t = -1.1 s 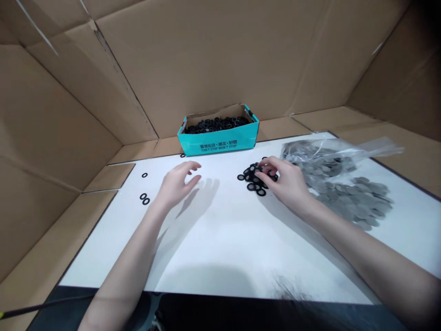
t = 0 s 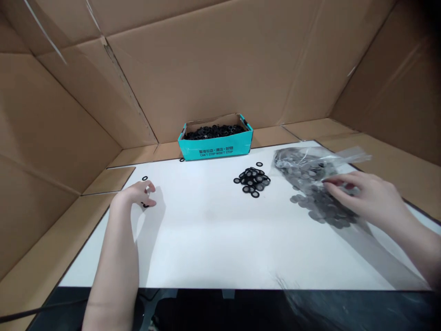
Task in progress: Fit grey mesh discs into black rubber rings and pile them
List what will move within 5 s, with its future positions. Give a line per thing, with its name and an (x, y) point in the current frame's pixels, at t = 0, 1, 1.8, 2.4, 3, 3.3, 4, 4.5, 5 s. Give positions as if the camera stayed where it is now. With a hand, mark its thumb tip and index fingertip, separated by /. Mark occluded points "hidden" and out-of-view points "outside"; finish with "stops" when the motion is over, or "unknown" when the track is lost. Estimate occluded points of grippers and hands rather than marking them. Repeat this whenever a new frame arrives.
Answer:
black rubber ring: (147, 191) (153, 184) (226, 192) (230, 198) (231, 195) (231, 194) (229, 195) stops
grey mesh disc: hidden (313, 180) (228, 189) (231, 197) (231, 197) (231, 195) (230, 196) (229, 198) hidden
left hand: (154, 202)/(153, 192) (157, 185)/(155, 182) (230, 198)/(227, 185) (233, 197)/(231, 190) (231, 197)/(233, 190) (231, 198)/(232, 189) (227, 199)/(228, 196) (226, 200)/(226, 199) (226, 200)/(226, 200)
right hand: (325, 187)/(324, 188) (314, 182)/(316, 184) (230, 188)/(229, 192) (232, 195)/(237, 205) (235, 194)/(236, 204) (234, 198)/(236, 205) stops

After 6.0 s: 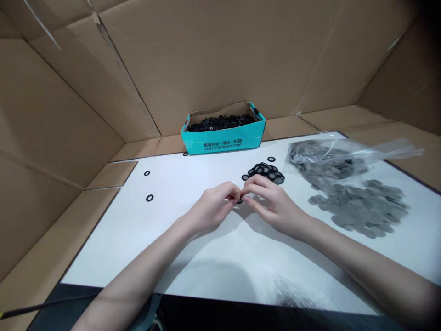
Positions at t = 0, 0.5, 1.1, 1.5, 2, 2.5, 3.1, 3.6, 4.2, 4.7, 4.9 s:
right hand: (245, 197)/(242, 201) (246, 200)/(247, 206) (242, 200)/(242, 202) (244, 201)/(248, 207) (243, 199)/(245, 204) (241, 201)/(242, 206) (242, 199)/(244, 203) (242, 202)/(245, 209) (243, 201)/(248, 207) (243, 199)/(244, 202) (244, 199)/(244, 204)

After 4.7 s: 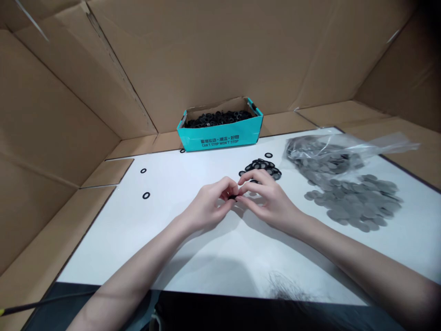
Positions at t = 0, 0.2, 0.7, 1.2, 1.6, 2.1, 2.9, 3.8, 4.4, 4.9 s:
black rubber ring: (233, 197) (233, 196) (236, 194) (237, 196) (238, 196) (238, 196) (239, 195) (264, 168) hidden hidden
black rubber ring: (146, 195) (146, 195) (146, 195) (146, 195) (146, 195) (146, 195) (146, 195) (146, 195) (145, 190) (156, 185)
grey mesh disc: hidden hidden (236, 194) (237, 196) (238, 196) (239, 196) (239, 195) (264, 168) hidden hidden
left hand: (234, 201)/(235, 198) (233, 200)/(235, 198) (238, 202)/(242, 188) (241, 201)/(242, 186) (244, 202)/(247, 186) (233, 197)/(250, 191) (238, 199)/(252, 190) (172, 169)/(172, 164) (152, 199)/(152, 190) (163, 193)/(161, 191)
right hand: (240, 195)/(240, 198) (241, 195)/(241, 200) (240, 190)/(242, 197) (235, 195)/(235, 200) (234, 195)/(233, 199) (234, 197)/(236, 201) (235, 194)/(236, 198) (264, 170)/(264, 168) (301, 165)/(297, 167) (336, 178)/(333, 179)

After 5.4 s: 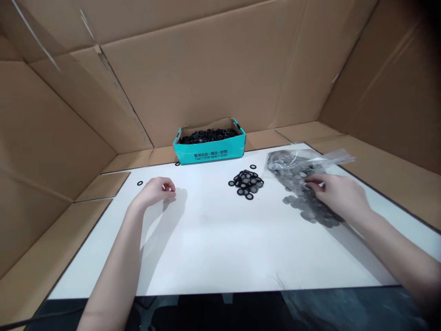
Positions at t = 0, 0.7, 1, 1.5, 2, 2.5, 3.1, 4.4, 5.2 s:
black rubber ring: (167, 188) hidden hidden hidden hidden (212, 189) (225, 193) stops
grey mesh disc: hidden hidden hidden hidden (313, 185) (303, 176) (228, 191) (228, 197) (228, 195)
left hand: (175, 194)/(173, 194) (186, 191)/(184, 193) (187, 192)/(184, 193) (190, 192)/(188, 193) (197, 190)/(194, 192) (214, 188)/(215, 186) (228, 196)/(222, 194) (227, 198)/(227, 194) (227, 199)/(227, 196)
right hand: (311, 184)/(307, 183) (314, 185)/(312, 187) (308, 184)/(315, 190) (305, 183)/(320, 192) (312, 186)/(317, 188) (301, 177)/(307, 182) (229, 192)/(231, 198) (232, 199)/(231, 203) (233, 199)/(233, 204)

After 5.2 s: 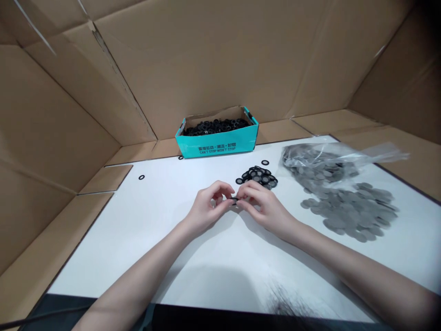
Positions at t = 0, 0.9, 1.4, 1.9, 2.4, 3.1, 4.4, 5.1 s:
left hand: (233, 200)/(233, 196) (230, 200)/(228, 200) (228, 205)/(232, 208) (232, 202)/(232, 199) (232, 206)/(234, 203) (235, 203)/(233, 198) (233, 202)/(231, 198) (230, 207)/(236, 199)

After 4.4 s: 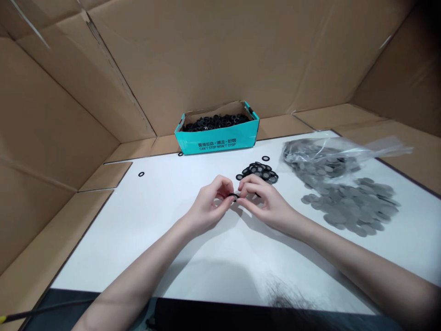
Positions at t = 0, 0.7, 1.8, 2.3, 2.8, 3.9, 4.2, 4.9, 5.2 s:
black rubber ring: (234, 196) (232, 198) (233, 197) (232, 197) (234, 199) (237, 198) (239, 197) (249, 186) (263, 169)
grey mesh disc: hidden hidden hidden hidden hidden (237, 198) (239, 197) (249, 186) (263, 169)
left hand: (233, 198)/(231, 194) (230, 203)/(236, 194) (230, 201)/(234, 199) (232, 200)/(236, 197) (233, 202)/(235, 198) (241, 205)/(243, 191) (244, 208)/(245, 189) (223, 190)/(227, 173) (191, 169)/(192, 157)
right hand: (239, 198)/(245, 204) (239, 197)/(239, 202) (239, 197)/(244, 204) (238, 197)/(240, 201) (240, 198)/(242, 203) (235, 197)/(236, 203) (235, 196)/(240, 203) (251, 181)/(250, 183) (264, 170)/(265, 167)

